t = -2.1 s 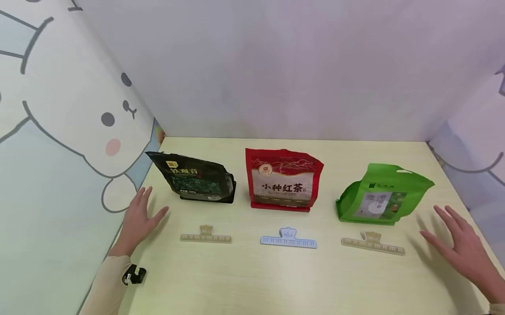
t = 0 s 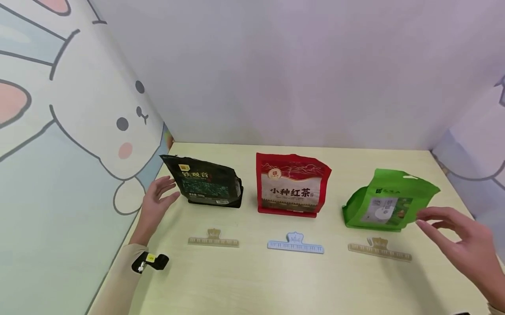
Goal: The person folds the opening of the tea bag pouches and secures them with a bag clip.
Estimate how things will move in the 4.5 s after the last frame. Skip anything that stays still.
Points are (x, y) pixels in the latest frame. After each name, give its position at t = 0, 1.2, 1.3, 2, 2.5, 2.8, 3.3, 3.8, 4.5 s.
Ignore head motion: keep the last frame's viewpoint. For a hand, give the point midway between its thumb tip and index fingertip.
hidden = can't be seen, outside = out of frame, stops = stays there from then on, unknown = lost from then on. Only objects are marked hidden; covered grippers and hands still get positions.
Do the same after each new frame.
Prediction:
left hand: (169, 185) (167, 175) (168, 174) (169, 169) (167, 161) (167, 160) (170, 158) (177, 157) (186, 158)
right hand: (425, 222) (379, 209) (375, 207) (353, 200) (334, 196) (320, 194) (300, 190) (283, 185) (262, 180)

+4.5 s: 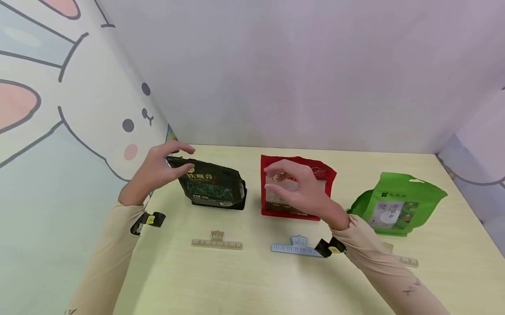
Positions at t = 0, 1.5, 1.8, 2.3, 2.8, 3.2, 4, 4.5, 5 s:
left hand: (190, 160) (208, 164) (210, 164) (210, 166) (211, 168) (210, 168) (208, 166) (209, 164) (208, 162)
right hand: (266, 182) (229, 175) (223, 176) (224, 175) stops

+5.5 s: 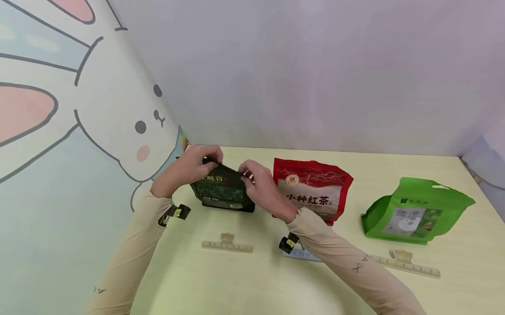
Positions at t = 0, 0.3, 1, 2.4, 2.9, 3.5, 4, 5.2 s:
left hand: (216, 163) (215, 163) (215, 166) (222, 170) (223, 171) (223, 172) (224, 175) (227, 178)

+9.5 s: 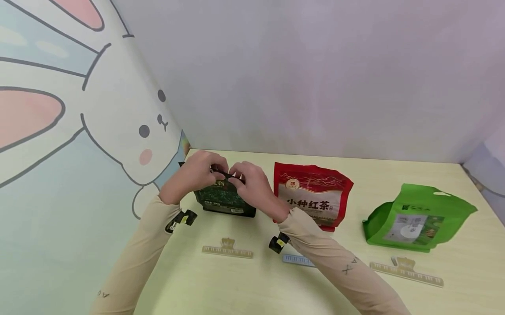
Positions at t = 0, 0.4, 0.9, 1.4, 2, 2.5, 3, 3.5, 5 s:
right hand: (228, 179) (229, 181) (236, 182) (238, 184) (243, 184) (242, 185) (243, 185) (245, 189) (237, 209)

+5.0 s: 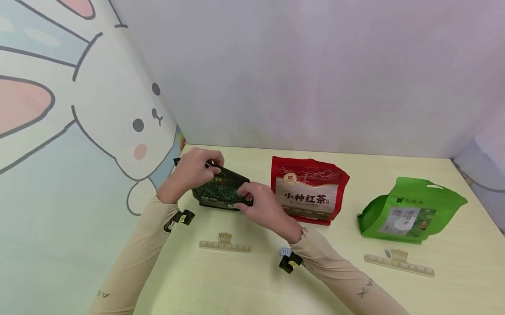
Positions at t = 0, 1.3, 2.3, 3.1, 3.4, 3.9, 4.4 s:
right hand: (235, 204) (225, 218) (223, 225) (222, 234) (222, 238) (225, 241) (226, 240)

